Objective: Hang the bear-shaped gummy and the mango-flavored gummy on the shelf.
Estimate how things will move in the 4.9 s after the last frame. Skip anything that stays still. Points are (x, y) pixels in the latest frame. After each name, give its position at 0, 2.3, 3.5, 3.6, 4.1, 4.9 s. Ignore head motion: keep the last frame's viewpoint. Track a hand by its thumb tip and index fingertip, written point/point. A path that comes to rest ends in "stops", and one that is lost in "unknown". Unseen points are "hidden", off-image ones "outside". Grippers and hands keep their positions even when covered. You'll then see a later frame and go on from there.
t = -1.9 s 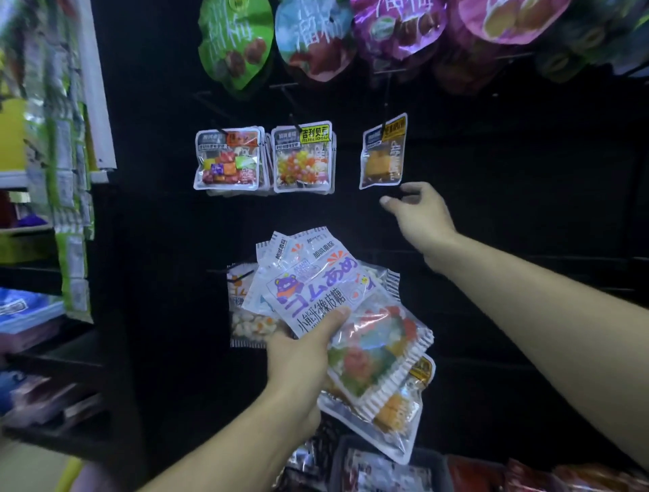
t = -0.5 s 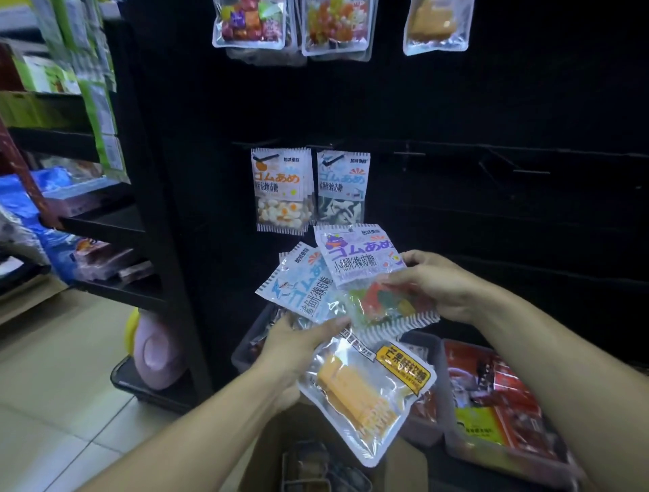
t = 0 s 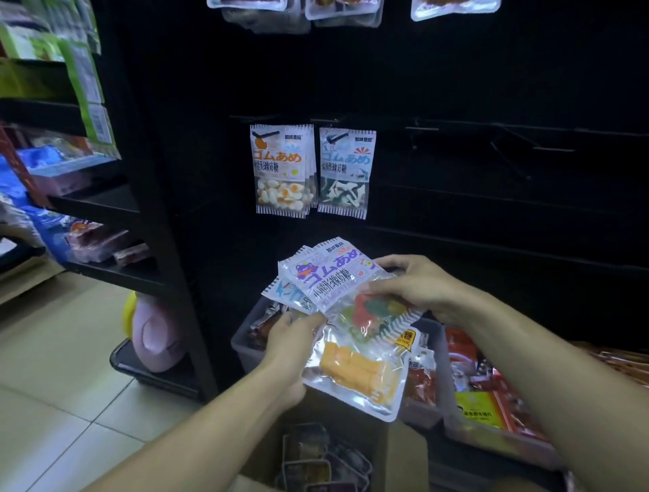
mango gummy packet: (360, 370) outside outside stops
mango gummy packet: hidden (393, 260) (378, 239) (378, 258) (380, 361) (312, 330)
purple bear gummy bag: (350, 294) (437, 118) (408, 116) (398, 149) (430, 277) (366, 285)
blue shark gummy bag: (289, 289) (323, 118) (304, 105) (302, 130) (324, 229) (323, 264)
left hand: (326, 317)/(326, 315) (409, 187)/(378, 176) (384, 168)/(355, 154) (383, 190)/(357, 177) (390, 264)/(362, 263) (315, 307)/(304, 294)
right hand: (359, 292)/(362, 273) outside outside (409, 53)/(405, 81) (405, 273)/(395, 242) (374, 294)/(371, 286)

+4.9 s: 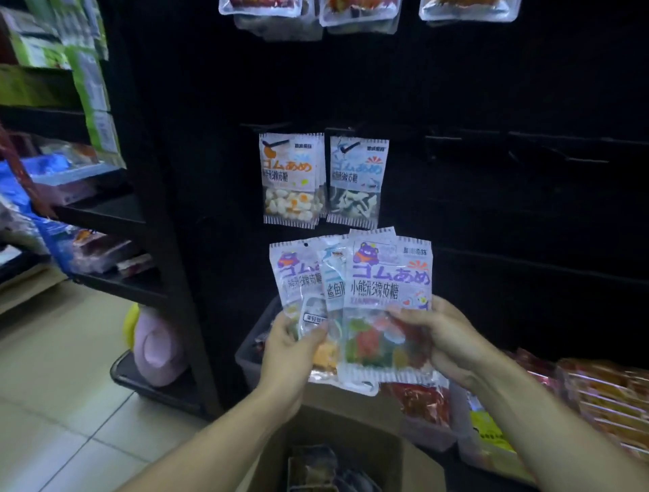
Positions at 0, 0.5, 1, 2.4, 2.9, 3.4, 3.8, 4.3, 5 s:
mango gummy packet: (322, 350) hidden hidden hidden hidden hidden (329, 328) (322, 325) (324, 324)
purple bear gummy bag: (387, 307) (371, 313) (406, 267) (422, 192) (417, 186) stops
blue shark gummy bag: (335, 279) (323, 285) (351, 316) (375, 323) (362, 318) (357, 314) (374, 280) (345, 204) (354, 184)
purple bear gummy bag: (296, 274) (292, 273) (305, 265) (331, 263) (317, 265) (306, 268) (306, 269) (289, 270) (297, 267)
left hand: (326, 325)/(314, 311) (344, 301)/(328, 296) (344, 289)/(329, 289) (367, 300)/(344, 289) (355, 300)/(338, 292) (352, 299)/(331, 293) (335, 298)/(316, 294) (317, 302)/(302, 300) (315, 301)/(302, 295)
right hand: (391, 313)/(387, 304) (376, 317)/(371, 306) (421, 269)/(420, 260) (429, 187)/(429, 194) (402, 285)/(400, 293) (368, 322)/(378, 312) (388, 288)/(397, 276) (357, 207)/(366, 201) (356, 183)/(374, 190)

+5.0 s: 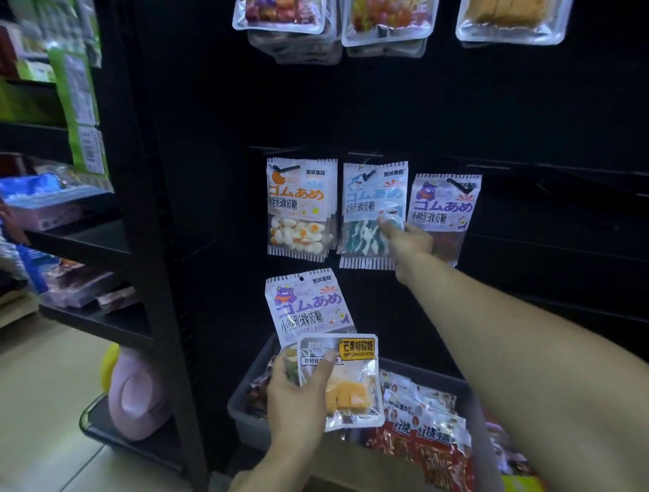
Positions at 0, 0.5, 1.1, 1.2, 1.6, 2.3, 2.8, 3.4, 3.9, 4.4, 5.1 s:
mango gummy packet: (342, 381) (344, 385) (363, 389) (368, 391) (373, 399) (377, 400) (374, 390) (396, 343) outside outside outside
purple bear gummy bag: (309, 309) (321, 311) (446, 270) (463, 259) (465, 250) (449, 244) (441, 225) stops
left hand: (330, 352)/(314, 344) (336, 352)/(324, 341) (351, 356)/(353, 357) (355, 358)/(359, 361) (360, 364)/(366, 368) (362, 367)/(368, 368) (362, 358)/(363, 363) (385, 305)/(393, 310) outside outside outside
right hand: (375, 214)/(392, 222) (374, 319)/(357, 339) (469, 285)/(460, 286) (488, 275)/(479, 278) (491, 267)/(483, 273) (470, 258)/(469, 276) (455, 255)/(456, 267) (418, 346)/(418, 331) outside outside outside

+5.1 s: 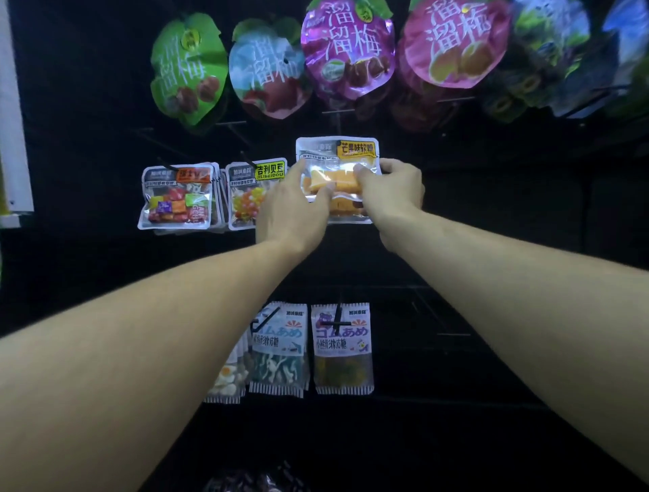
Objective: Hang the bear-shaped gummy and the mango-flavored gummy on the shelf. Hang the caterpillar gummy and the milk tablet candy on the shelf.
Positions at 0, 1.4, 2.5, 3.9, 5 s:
left hand: (331, 178)/(300, 154) (255, 469)/(248, 491) outside outside outside
right hand: (362, 164)/(359, 164) (306, 458)/(300, 446) outside outside outside

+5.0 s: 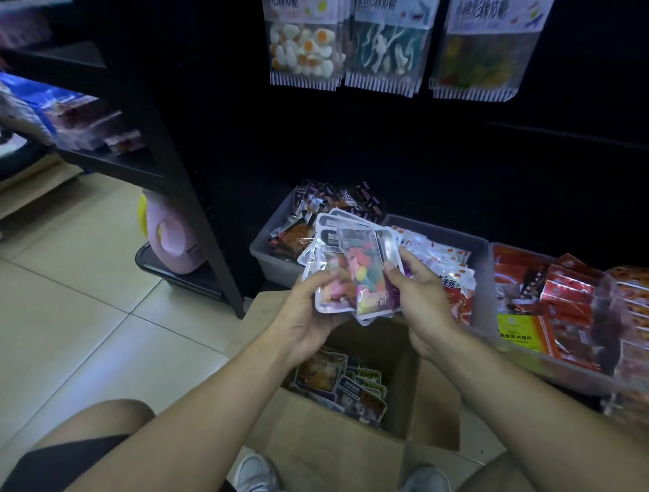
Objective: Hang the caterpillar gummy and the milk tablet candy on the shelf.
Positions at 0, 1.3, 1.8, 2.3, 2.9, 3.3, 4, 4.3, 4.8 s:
pink-label caterpillar gummy packet: (370, 272) (522, 246) hidden hidden hidden hidden hidden hidden hidden
pink-label caterpillar gummy packet: (333, 279) (397, 220) outside hidden hidden outside outside outside outside
blue-label white milk candy packet: hidden (397, 161) outside hidden hidden hidden outside outside outside
left hand: (346, 266)/(355, 265) (403, 202)/(361, 201) outside/(579, 54) unknown
right hand: (385, 260)/(389, 243) (535, 209)/(484, 226) outside unknown

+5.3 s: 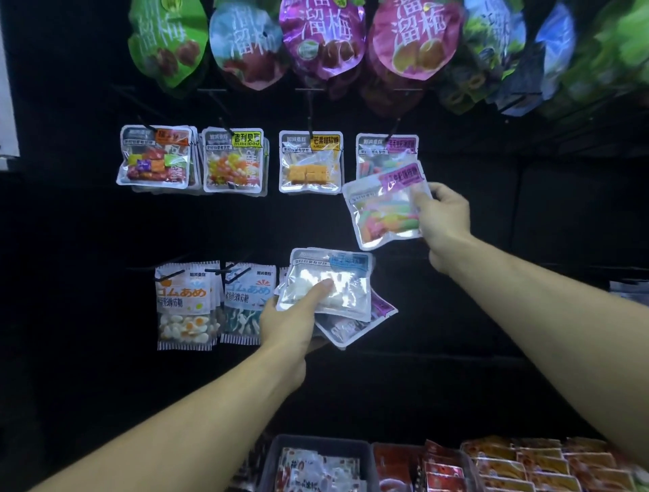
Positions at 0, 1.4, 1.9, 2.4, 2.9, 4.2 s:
pink-label caterpillar gummy packet: (388, 205) (388, 165) stops
blue-label white milk candy packet: (327, 284) (325, 269) (322, 275) (360, 264) (361, 268) (500, 148)
blue-label white milk candy packet: hidden (315, 229) (311, 248) (306, 268) (328, 302) (459, 233)
purple-label candy packet: (357, 321) (355, 310) (340, 329) (355, 329) (317, 328) (444, 272)
left hand: (335, 282)/(312, 285) (335, 261)/(285, 264) (333, 265)/(301, 276) (352, 323)/(278, 272) (301, 253)/(272, 276) (459, 236)/(422, 215)
right hand: (411, 187)/(402, 195) (412, 177)/(437, 170) (329, 276)/(335, 265) (371, 264)/(360, 268) (371, 269)/(359, 272) (518, 143)/(522, 143)

